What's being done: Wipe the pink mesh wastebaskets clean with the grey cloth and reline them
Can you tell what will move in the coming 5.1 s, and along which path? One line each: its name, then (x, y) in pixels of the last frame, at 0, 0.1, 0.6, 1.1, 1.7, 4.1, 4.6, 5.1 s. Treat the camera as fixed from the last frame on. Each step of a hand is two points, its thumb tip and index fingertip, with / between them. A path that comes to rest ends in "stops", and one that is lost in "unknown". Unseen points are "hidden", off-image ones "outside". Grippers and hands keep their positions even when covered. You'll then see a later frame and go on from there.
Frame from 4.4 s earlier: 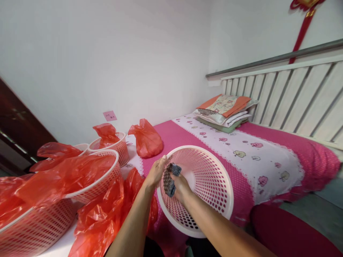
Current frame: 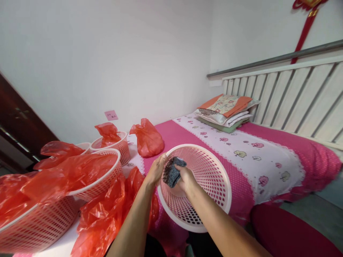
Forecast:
pink mesh wastebasket: (194, 187) (194, 187) (193, 188) (187, 183) (186, 180) (195, 187) stops
grey cloth: hidden (173, 172) (171, 173) (190, 174) (214, 176) hidden (172, 188) (177, 218)
left hand: (169, 153)/(175, 154) (168, 153)/(174, 154) (167, 154)/(173, 155) (160, 159)/(165, 151) (161, 158)/(162, 149) (166, 154)/(170, 160) (168, 154)/(173, 160) (167, 155)/(173, 159)

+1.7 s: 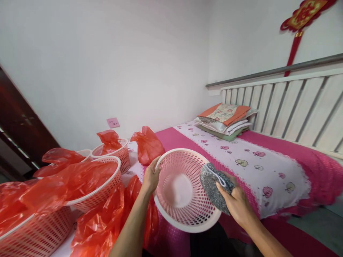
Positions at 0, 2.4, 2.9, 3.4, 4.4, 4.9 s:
pink mesh wastebasket: (188, 190) (197, 197) (198, 198) (197, 197) (200, 198) (200, 198)
grey cloth: (215, 186) hidden (173, 199) (179, 231) (179, 183) (177, 184)
left hand: (162, 166)/(163, 157) (167, 163)/(171, 169) (169, 163)/(175, 169) (168, 164)/(175, 168) (171, 164)/(177, 168) (170, 164)/(177, 168)

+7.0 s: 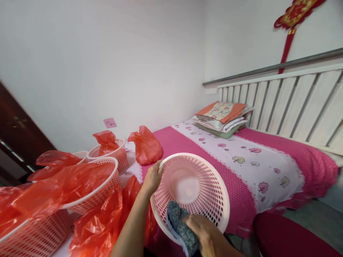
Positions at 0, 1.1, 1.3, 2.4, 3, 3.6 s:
grey cloth: (181, 226) (172, 190) (171, 186) hidden (166, 194) (186, 200)
left hand: (164, 166)/(166, 166) (166, 161)/(173, 164) (166, 163)/(173, 166) (164, 162)/(172, 172) (163, 162)/(169, 169) (161, 162)/(166, 164)

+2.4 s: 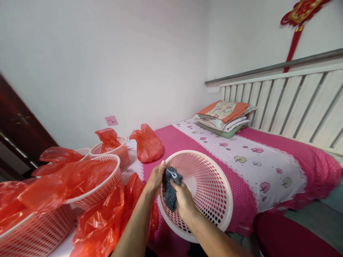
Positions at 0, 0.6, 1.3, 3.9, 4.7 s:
grey cloth: hidden (169, 191) (188, 197) (174, 186) (172, 202)
left hand: (166, 159)/(174, 169) (165, 159)/(171, 167) (164, 159)/(168, 162) (168, 160)/(176, 170) (168, 161)/(173, 167)

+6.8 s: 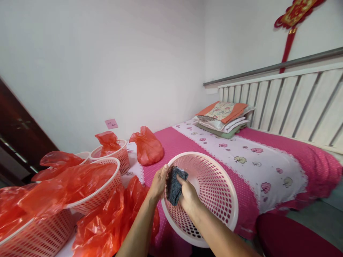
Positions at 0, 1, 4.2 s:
pink mesh wastebasket: (198, 198) (195, 191) (194, 196)
grey cloth: (175, 184) (182, 233) (170, 185)
left hand: (169, 163)/(176, 172) (166, 164)/(169, 161) (163, 163)/(170, 172)
right hand: (175, 174)/(172, 175) (193, 217)/(183, 215) (166, 179)/(166, 178)

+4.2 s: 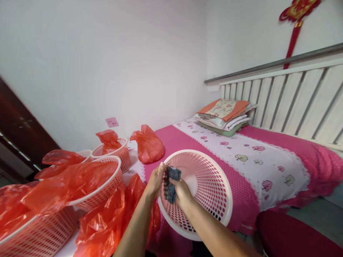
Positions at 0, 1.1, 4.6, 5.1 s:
grey cloth: (171, 183) (189, 204) (172, 187) (172, 196)
right hand: (166, 177)/(167, 176) (193, 204)/(187, 198) (172, 177)/(169, 177) (171, 192)/(171, 189)

